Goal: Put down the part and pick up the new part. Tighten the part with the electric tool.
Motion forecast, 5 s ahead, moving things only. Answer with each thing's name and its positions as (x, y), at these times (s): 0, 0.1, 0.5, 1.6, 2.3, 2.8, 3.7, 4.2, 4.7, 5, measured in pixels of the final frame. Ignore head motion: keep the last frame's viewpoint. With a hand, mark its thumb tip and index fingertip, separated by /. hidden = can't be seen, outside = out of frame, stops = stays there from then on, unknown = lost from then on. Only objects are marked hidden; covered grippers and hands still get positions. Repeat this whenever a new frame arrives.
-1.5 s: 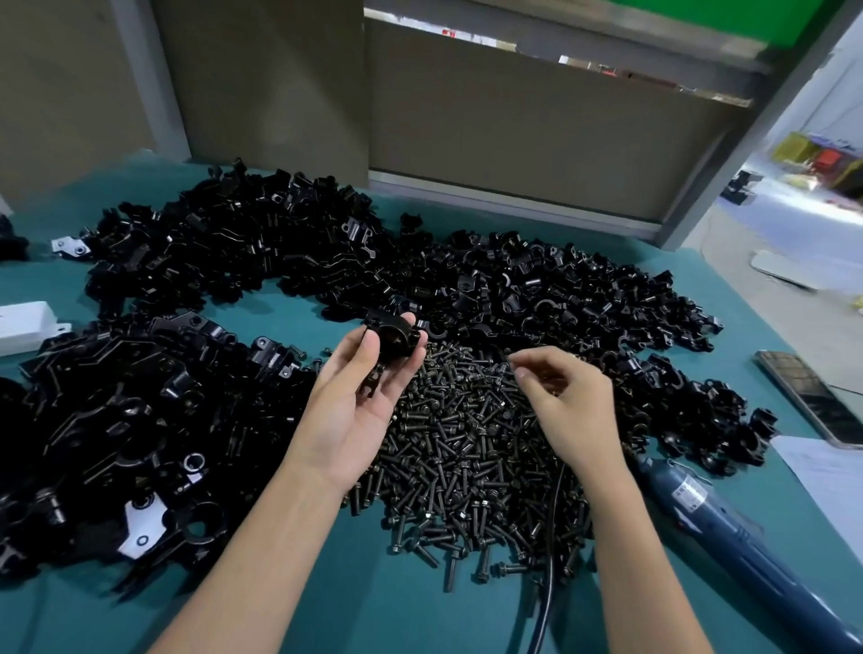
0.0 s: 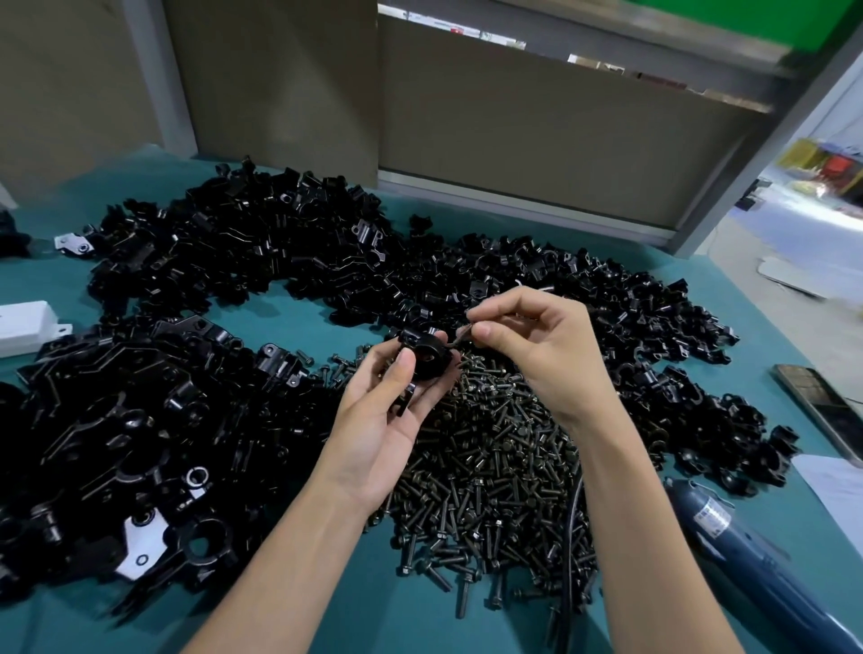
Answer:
black metal clamp assembly: (423, 356) (423, 357) (425, 357) (424, 360) (428, 361) (431, 364) (411, 370) (421, 382) (431, 382) (437, 391)
blue electric screwdriver: (762, 580) (762, 580) (762, 580) (762, 580) (762, 580) (762, 580) (712, 361) (674, 194) (643, 178) (638, 181)
dark steel bolt: (461, 333) (454, 339) (449, 348) (452, 359) (455, 361) (457, 363) hidden hidden hidden hidden
dark steel bolt: hidden hidden hidden (482, 360) (432, 335) (431, 337) (406, 349) (430, 357) (427, 361) (438, 368)
left hand: (410, 352)/(420, 340) (408, 351)/(416, 337) (411, 355)/(418, 344) (415, 353)/(423, 343) (424, 359)/(431, 345) (419, 355)/(432, 345) (443, 378)/(429, 347) (459, 402)/(440, 357) (463, 404)/(445, 361) (480, 414)/(456, 365)
right hand: (473, 331)/(472, 317) (461, 339)/(461, 326) (456, 348)/(449, 339) (503, 356)/(476, 354) (437, 341)/(431, 329) (497, 360)/(486, 319) unknown

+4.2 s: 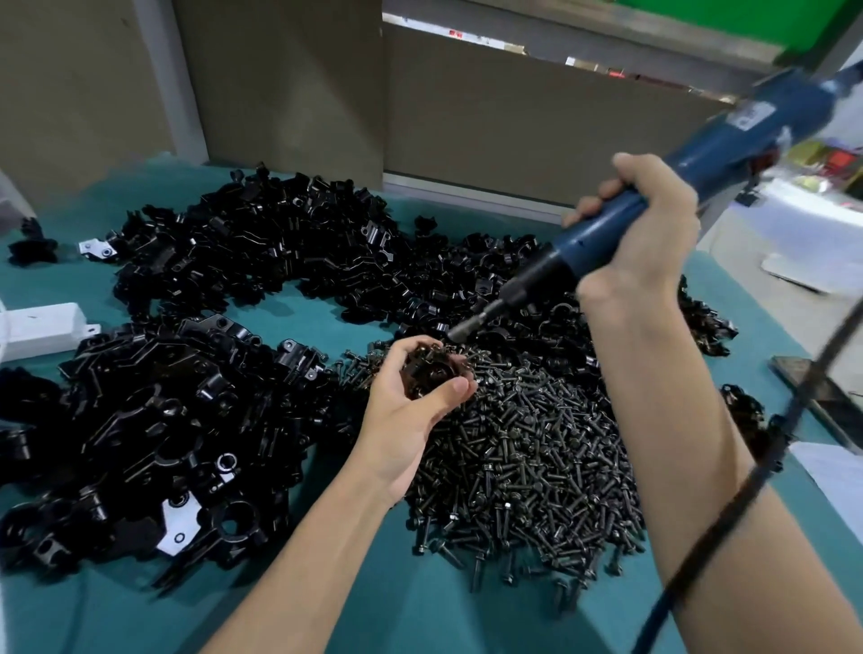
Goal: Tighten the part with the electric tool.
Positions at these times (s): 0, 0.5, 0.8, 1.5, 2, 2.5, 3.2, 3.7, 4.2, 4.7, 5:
black metal clamp assembly: (431, 372) (441, 373) (447, 381) (445, 381) (444, 382) (444, 382) (445, 384) (448, 381) (459, 386) (459, 386) (453, 380)
blue electric screwdriver: (663, 193) (635, 179) (630, 182) (621, 183) (618, 185) (611, 186) (609, 186) (627, 171) (650, 169) (633, 168) (696, 164)
dark steel bolt: (440, 349) (437, 353) (447, 359) (445, 362) (445, 363) (441, 365) (440, 366) (445, 363) (457, 369) (453, 368) hidden
left hand: (468, 390)/(449, 349) (472, 392)/(454, 353) (489, 401)/(464, 356) (488, 400)/(462, 364) (486, 399)/(463, 362) (484, 401)/(459, 363) (493, 397)/(462, 357) (480, 404)/(465, 365) (498, 407)/(484, 372) (494, 411)/(484, 373) (482, 403)/(475, 369)
right hand: (596, 172)/(619, 178) (561, 169)/(584, 172) (561, 169)/(584, 177) (551, 176)/(571, 184) (549, 179)/(568, 185) (544, 180)/(563, 187) (540, 182)/(559, 189) (557, 172)/(569, 161) (590, 156)/(587, 128) (576, 185)/(586, 140) (658, 144)/(662, 117)

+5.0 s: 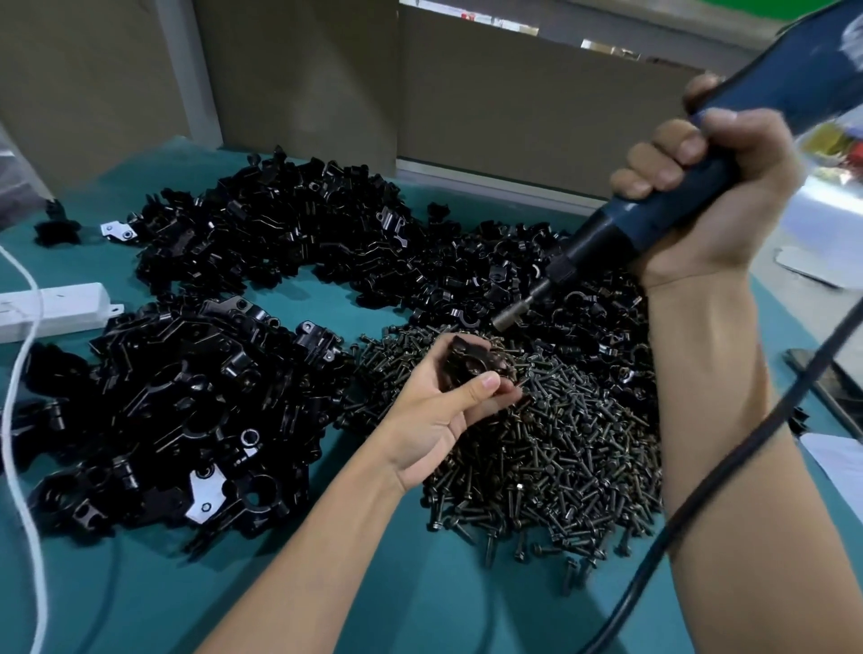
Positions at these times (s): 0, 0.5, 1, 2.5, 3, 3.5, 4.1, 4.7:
black metal clamp assembly: (469, 363) (456, 355) (463, 365) (460, 367) (450, 360) stops
blue electric screwdriver: (728, 142) (697, 147) (676, 153) (670, 142) (656, 141) (651, 146) (648, 152) (653, 156)
dark steel bolt: hidden (483, 355) (492, 368) (489, 371) (479, 363) stops
left hand: (498, 385)/(490, 352) (486, 378)/(480, 344) (496, 396)/(488, 352) (495, 396)/(484, 357) (482, 386)/(472, 350) stops
right hand: (685, 125)/(689, 99) (627, 153)/(638, 133) (612, 154)/(629, 149) (607, 158)/(617, 146) (590, 157)/(607, 148) (589, 160)/(605, 151) (587, 165)/(601, 158) (592, 168)/(605, 158)

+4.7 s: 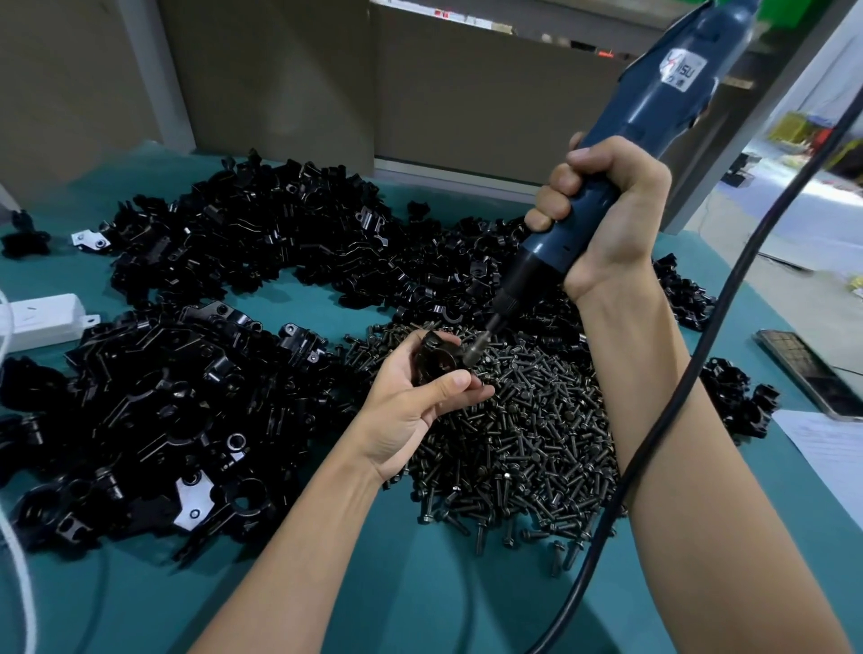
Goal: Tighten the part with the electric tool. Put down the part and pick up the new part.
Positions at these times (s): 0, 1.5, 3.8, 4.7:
blue electric screwdriver: (620, 152) hidden hidden (728, 504)

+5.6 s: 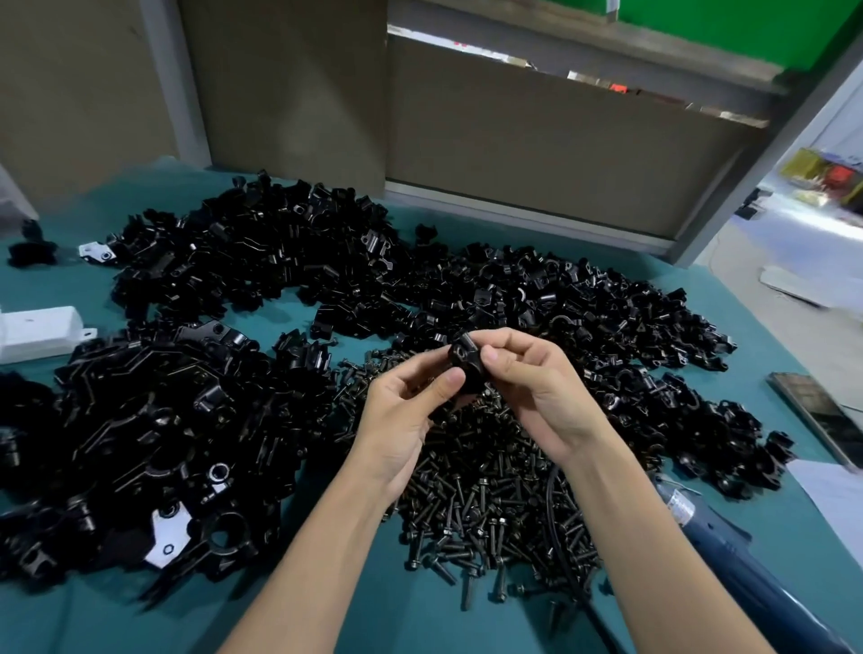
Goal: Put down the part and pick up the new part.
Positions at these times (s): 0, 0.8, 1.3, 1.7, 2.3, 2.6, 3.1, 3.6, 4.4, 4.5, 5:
black metal clamp body: (461, 373) (453, 374) (418, 360) (415, 359) (418, 363) (419, 362) (424, 364) stops
black curved clamp cap: (471, 353) (465, 359) (431, 348) (428, 349) (432, 352) (433, 351) (437, 353) stops
dark steel bolt: hidden hidden hidden hidden (486, 361) (492, 346) (464, 354) (455, 350) (454, 355) (450, 355) (455, 360)
left hand: (465, 376)/(468, 347) (451, 364)/(462, 344) (412, 351)/(424, 339) (404, 347)/(420, 337) (406, 348)/(419, 343) (408, 349)/(421, 344) (414, 352)/(424, 341) (414, 349)/(429, 340) stops
right hand: (476, 353)/(464, 341) (473, 349)/(458, 344) (545, 359)/(534, 353) (478, 365)/(478, 359) (490, 360)/(488, 358) (496, 346)/(482, 340) (477, 347)/(470, 337) (458, 353)/(456, 341) (461, 359)/(453, 342) (457, 357)/(448, 337) (628, 436)/(617, 431)

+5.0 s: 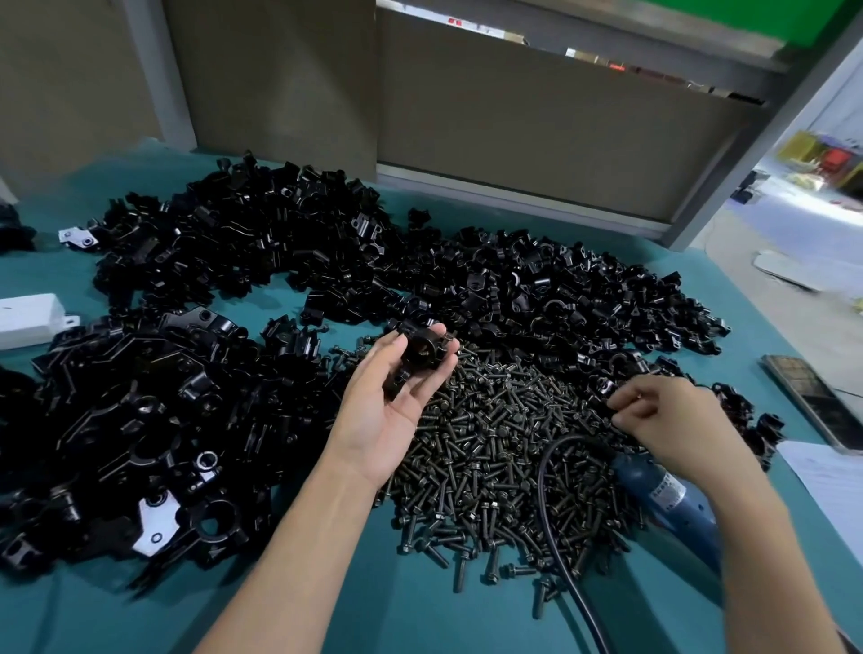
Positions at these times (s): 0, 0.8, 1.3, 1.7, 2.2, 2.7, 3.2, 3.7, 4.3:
dark steel bolt: hidden hidden (594, 391) (511, 337) hidden hidden hidden hidden hidden
dark steel bolt: hidden hidden hidden hidden hidden (529, 398) (480, 332) (427, 324) (429, 326)
right hand: (621, 420)/(609, 415) (586, 405)/(592, 418) (589, 397)/(592, 390) (521, 353)/(522, 332) (569, 374)/(553, 355) (525, 408)/(524, 393) (481, 337)/(485, 326) (435, 326)/(433, 315) (477, 350)/(481, 303)

